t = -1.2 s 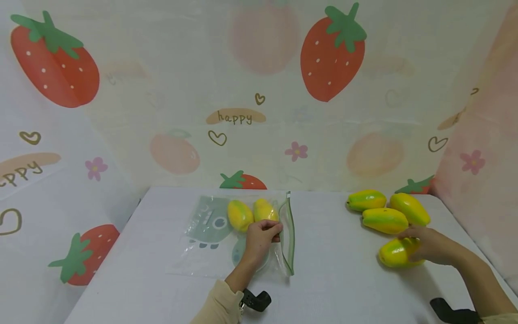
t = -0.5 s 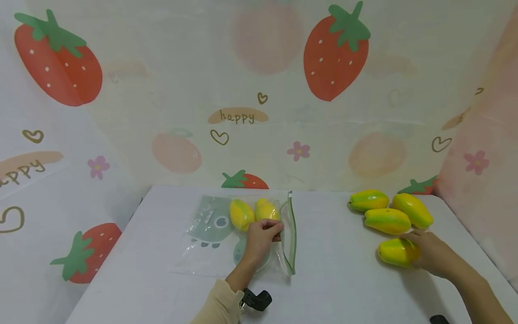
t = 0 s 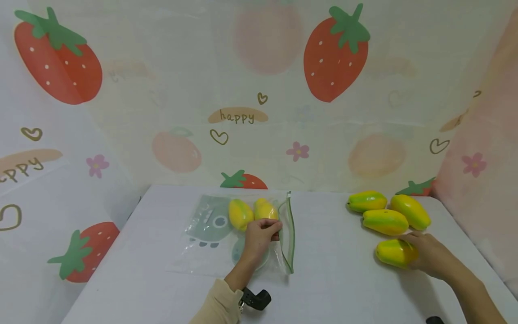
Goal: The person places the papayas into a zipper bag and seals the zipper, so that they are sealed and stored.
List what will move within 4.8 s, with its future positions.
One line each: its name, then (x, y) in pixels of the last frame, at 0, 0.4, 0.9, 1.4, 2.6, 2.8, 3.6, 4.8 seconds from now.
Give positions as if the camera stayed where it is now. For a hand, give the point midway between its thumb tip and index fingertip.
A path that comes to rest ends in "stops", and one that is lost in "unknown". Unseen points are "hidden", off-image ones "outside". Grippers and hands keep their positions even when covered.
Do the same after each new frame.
yellow-green papaya: (398, 253) (399, 254) (399, 254) (400, 254) (350, 234) (343, 232) (323, 224) (298, 221)
right hand: (390, 246) (390, 246) (389, 246) (391, 247) (343, 227) (338, 225) (318, 217) (293, 214)

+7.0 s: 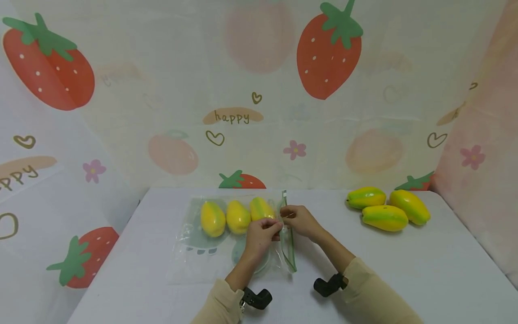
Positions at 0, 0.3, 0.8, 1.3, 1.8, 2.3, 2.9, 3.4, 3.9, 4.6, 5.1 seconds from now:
right hand: (276, 213) (281, 210) (295, 205) (310, 201) (332, 199) (351, 201) (367, 206) (373, 212) stops

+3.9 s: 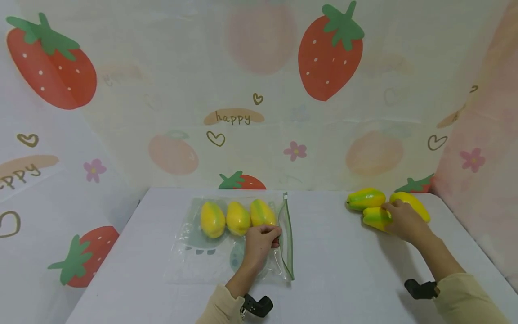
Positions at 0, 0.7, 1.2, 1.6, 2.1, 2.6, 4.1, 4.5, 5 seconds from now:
yellow-green papaya: (384, 220) (384, 219) (382, 221) (383, 222) (379, 222) (375, 223) (329, 220) (315, 220) (304, 222)
right hand: (372, 214) (372, 214) (371, 215) (372, 218) (369, 219) (366, 218) (324, 214) (311, 214) (299, 216)

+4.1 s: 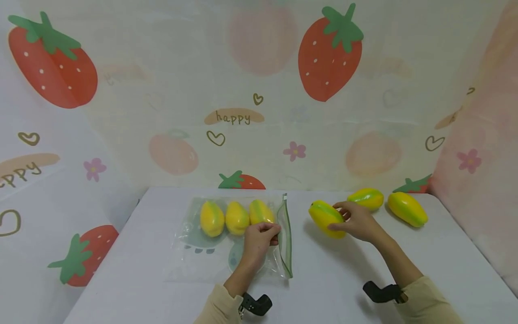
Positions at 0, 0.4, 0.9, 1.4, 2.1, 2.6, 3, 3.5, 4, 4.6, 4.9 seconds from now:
yellow-green papaya: (261, 214) (261, 214) (261, 214) (261, 214) (252, 214) (246, 213) (241, 214) stops
yellow-green papaya: (328, 220) (314, 219) (302, 221) (293, 224) (279, 219) (272, 214) (268, 211) stops
yellow-green papaya: (212, 219) (212, 219) (212, 219) (212, 219) (203, 221) (197, 222) (192, 223) stops
yellow-green papaya: (237, 218) (237, 218) (237, 218) (237, 218) (228, 220) (222, 220) (218, 222) stops
right hand: (322, 213) (310, 213) (298, 215) (287, 217) (280, 216) (277, 214) (275, 213) (276, 213) (292, 205) (317, 190) (326, 186)

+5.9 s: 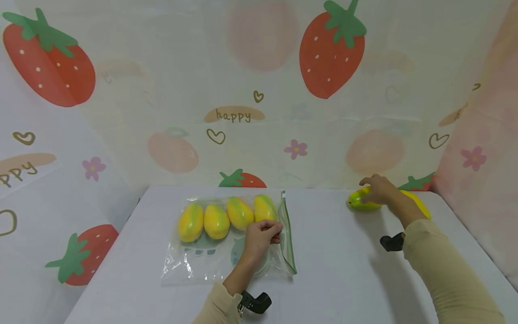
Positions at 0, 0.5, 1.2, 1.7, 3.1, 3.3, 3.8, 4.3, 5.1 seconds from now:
yellow-green papaya: (366, 200) (366, 199) (366, 199) (367, 199) (346, 213) (342, 215) (328, 221) (314, 226) (294, 241)
right hand: (351, 192) (355, 194) (358, 195) (358, 194) (340, 210) (336, 212) (323, 216) (310, 222) (289, 234)

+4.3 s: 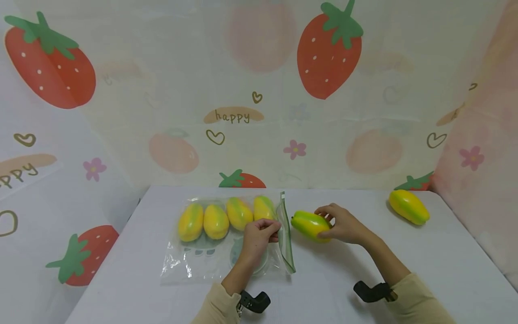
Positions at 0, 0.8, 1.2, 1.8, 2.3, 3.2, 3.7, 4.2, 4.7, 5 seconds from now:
yellow-green papaya: (312, 226) (292, 240) (285, 243) (279, 245) (271, 251) stops
right hand: (309, 221) (288, 233) (282, 234) (283, 234) (278, 237) (287, 232) (300, 221) (325, 205) (346, 196) (355, 191)

